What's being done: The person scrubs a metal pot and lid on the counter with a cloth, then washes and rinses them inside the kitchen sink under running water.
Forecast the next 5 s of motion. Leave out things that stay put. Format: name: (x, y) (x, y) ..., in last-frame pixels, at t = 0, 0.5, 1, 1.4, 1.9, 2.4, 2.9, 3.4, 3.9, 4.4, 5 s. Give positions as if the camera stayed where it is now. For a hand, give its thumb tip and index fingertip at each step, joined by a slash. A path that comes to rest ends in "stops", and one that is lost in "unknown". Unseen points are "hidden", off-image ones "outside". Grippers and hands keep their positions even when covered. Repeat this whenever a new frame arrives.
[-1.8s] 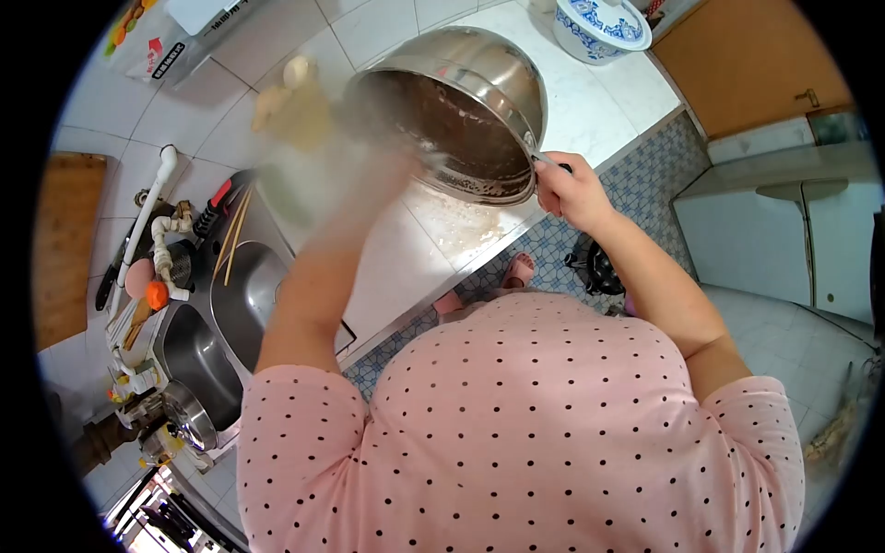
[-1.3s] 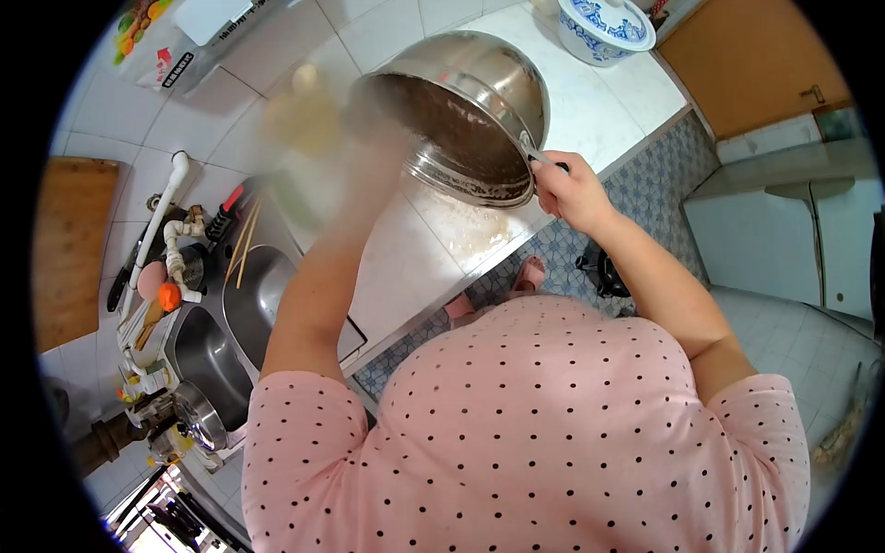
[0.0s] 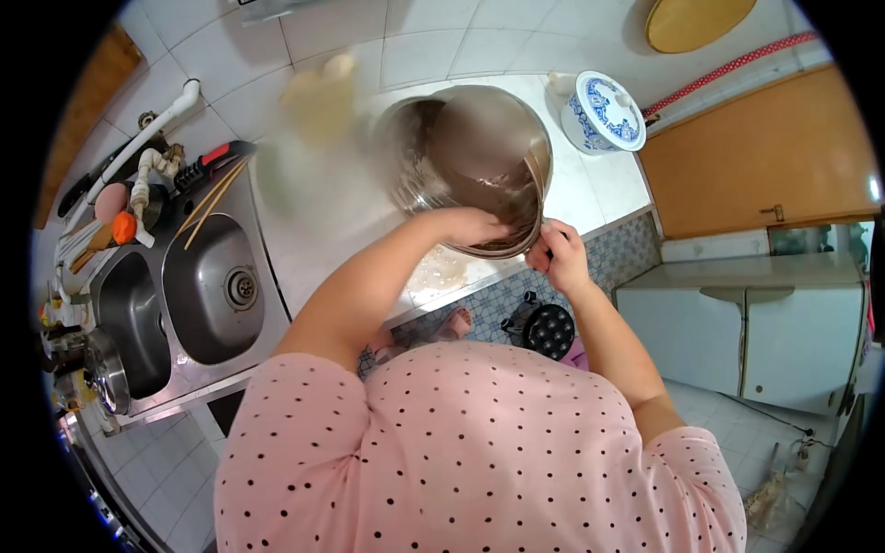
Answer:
stainless steel pot with black handles: (465, 166) (457, 165) (463, 170) (464, 175) (464, 173) (455, 169) (451, 169) (453, 173) (458, 173) (454, 174) (480, 157)
small grey scrubbing cloth: (503, 229) (490, 217) (450, 161) hidden hidden hidden (499, 158) (511, 179) (452, 127) (457, 125) (503, 173)
left hand: (497, 240)/(487, 234) (462, 222)/(473, 218) (465, 189)/(469, 173) (442, 218)/(439, 208) (447, 195)/(461, 173) (507, 175)/(505, 161) (500, 182)/(491, 158) (521, 196)/(496, 160) (484, 169)/(472, 144) (478, 157)/(469, 134) (555, 204)/(544, 184)
right hand: (542, 223)/(536, 245) (526, 226)/(518, 243) (528, 231)/(523, 250) (530, 239)/(524, 256) (530, 242)/(525, 259) (526, 239)/(530, 260) (520, 241)/(528, 262) (518, 246)/(528, 266) (520, 247)/(529, 266) (517, 251)/(529, 269) (524, 245)/(512, 251)

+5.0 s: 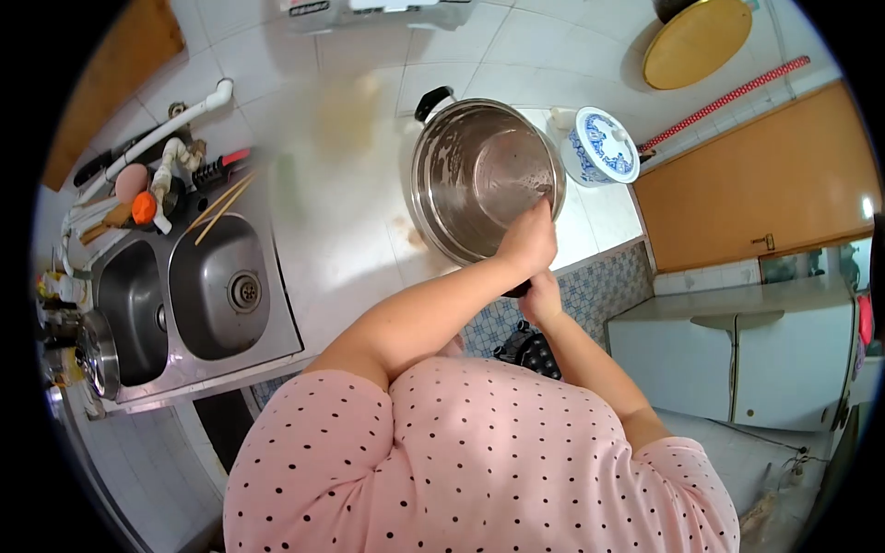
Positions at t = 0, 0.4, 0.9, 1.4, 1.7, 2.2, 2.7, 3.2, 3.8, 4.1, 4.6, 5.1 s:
stainless steel pot with black handles: (487, 181) (522, 182) (524, 187) (518, 193) (520, 195) (539, 212) (549, 221) (552, 216) (544, 214) (537, 207) (524, 206) (541, 216)
small grey scrubbing cloth: (506, 198) (540, 240) (480, 241) (464, 249) (439, 236) (437, 218) (434, 217) (430, 216) (442, 244) (462, 263) (450, 194) (459, 199)
left hand: (552, 226)/(543, 208) (524, 257)/(541, 240) (465, 257)/(481, 252) (443, 267)/(456, 246) (429, 239)/(437, 236) (435, 242)/(440, 241) (427, 228)/(432, 223) (424, 231)/(432, 223) (433, 252)/(447, 250) (451, 267)/(462, 258) (450, 233)/(453, 226) (440, 219)/(444, 220)
right hand: (523, 264)/(511, 269) (604, 197)/(591, 196) (598, 136)/(587, 139) (565, 135)/(564, 126) (565, 136)/(563, 127) (571, 153)/(573, 138) (577, 162)/(574, 148) (581, 166)/(574, 151) (577, 163)/(573, 149) (577, 159)/(573, 146) (572, 159)/(571, 145) (571, 154)/(568, 141)

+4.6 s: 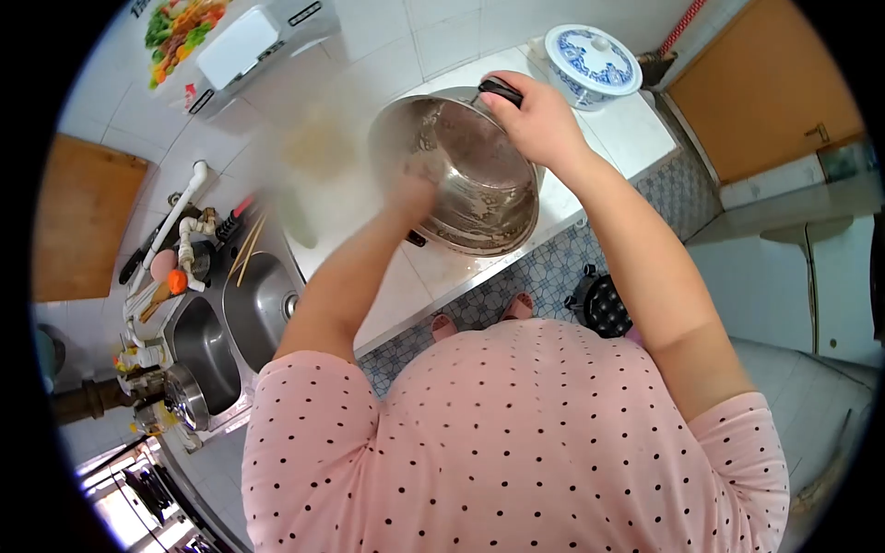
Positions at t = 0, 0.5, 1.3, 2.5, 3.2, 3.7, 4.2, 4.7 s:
stainless steel pot with black handles: (456, 170) (483, 172) (491, 173) (432, 170) (426, 166) (429, 167) (435, 167) (425, 170)
small grey scrubbing cloth: (429, 170) (445, 170) hidden hidden (514, 167) (504, 145) (495, 133) (507, 150)
left hand: (440, 209)/(445, 200) (430, 197)/(438, 195) (498, 231)/(499, 215) (529, 169)/(530, 142) (511, 184)/(486, 145) (504, 165)/(511, 138) (497, 136)/(494, 129) (501, 149)/(490, 144)
right hand: (486, 99)/(491, 81) (485, 94)/(488, 79) (490, 96)/(491, 80) (477, 93)/(482, 84) (468, 83)/(476, 77) (469, 87)/(478, 79) (467, 82)/(476, 75) (469, 91)/(476, 83)

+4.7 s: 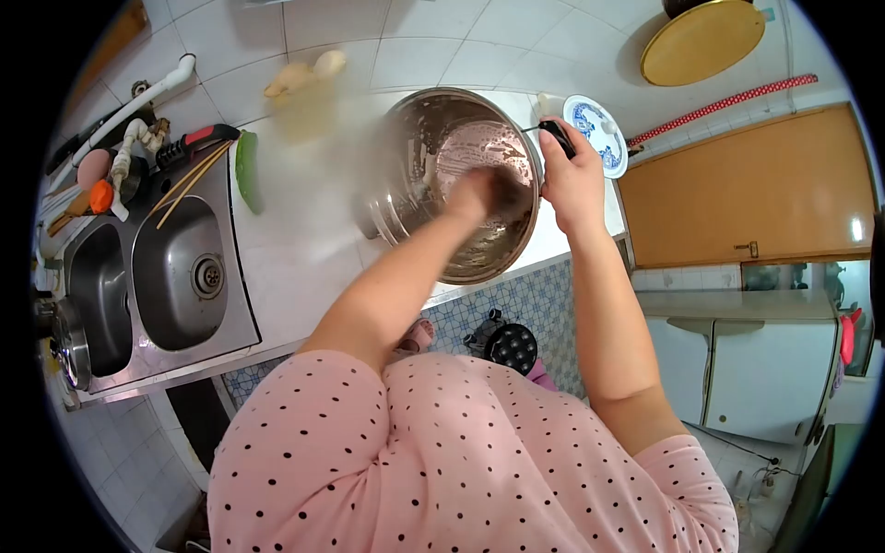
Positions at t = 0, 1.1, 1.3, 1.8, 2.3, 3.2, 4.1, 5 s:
small grey scrubbing cloth: (505, 191) (459, 178) (523, 192) (517, 175) (482, 195) (415, 236) (411, 204) (386, 143)
left hand: (502, 188)/(489, 178) (458, 181)/(453, 182) (518, 200)/(518, 198) (521, 196)/(523, 161) (511, 197)/(515, 167) (417, 260)/(431, 251) (408, 233)/(421, 227) (381, 144)/(374, 138)

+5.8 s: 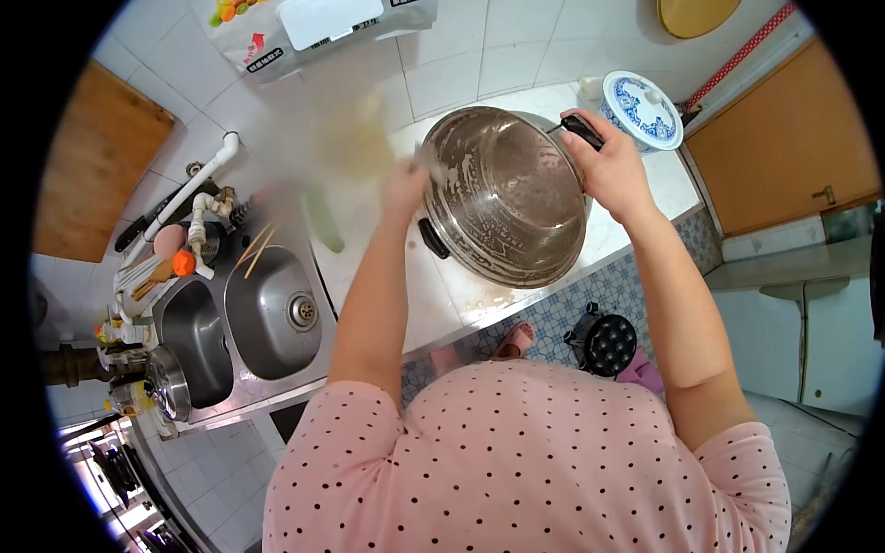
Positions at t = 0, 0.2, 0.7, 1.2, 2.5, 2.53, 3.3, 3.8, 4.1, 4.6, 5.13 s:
stainless steel pot with black handles: (505, 195) (503, 194) (501, 199) (499, 198) (497, 200) (498, 200) (542, 208) (529, 215) (519, 214) (517, 205) (530, 203)
small grey scrubbing cloth: (430, 165) (443, 147) (499, 134) (466, 125) (436, 184) (437, 172) (502, 198) (542, 240) hidden hidden hidden
left hand: (429, 166)/(429, 167) (425, 154)/(431, 144) (466, 118)/(487, 105) (458, 125)/(475, 112) (439, 182)/(430, 160) (440, 174)/(433, 152) (491, 202)/(491, 182) (516, 232)/(530, 197) (494, 167)/(506, 140) (539, 195)/(539, 173) (507, 183)/(498, 149)
right hand: (564, 136)/(565, 123) (564, 135)/(565, 122) (564, 137)/(566, 123) (568, 126)/(565, 125) (569, 141)/(564, 135) (570, 142)/(565, 135) (581, 179)/(561, 173) (568, 164)/(536, 176) (542, 193)/(526, 221) (566, 183)/(535, 203) (575, 157)/(540, 176)

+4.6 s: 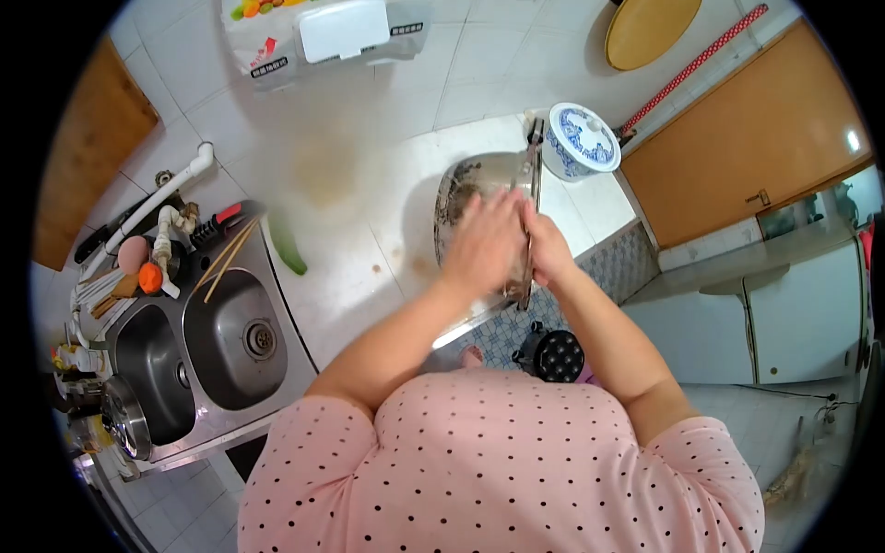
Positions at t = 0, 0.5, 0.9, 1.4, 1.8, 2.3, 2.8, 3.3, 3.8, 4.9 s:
stainless steel pot with black handles: (484, 221) (496, 219) (496, 216) (516, 208) (515, 205) (515, 201) (504, 191) (513, 198) (524, 196) (476, 170)
left hand: (507, 211)/(506, 192) (476, 202)/(468, 172) (512, 208)/(512, 178) (494, 168)/(487, 155) (540, 239)/(543, 205) (490, 186)/(487, 165) (525, 185)/(523, 161) (524, 173)/(515, 160) (529, 151)/(524, 136) (493, 189)/(495, 157)
right hand: (528, 200)/(498, 220) (536, 178)/(502, 196) (543, 161)/(511, 177) (536, 234)/(526, 230) (545, 235)/(531, 247) (560, 178)/(528, 196) (557, 166)/(528, 181) (549, 167)/(524, 187) (560, 182)/(527, 194) (512, 201)/(511, 195)

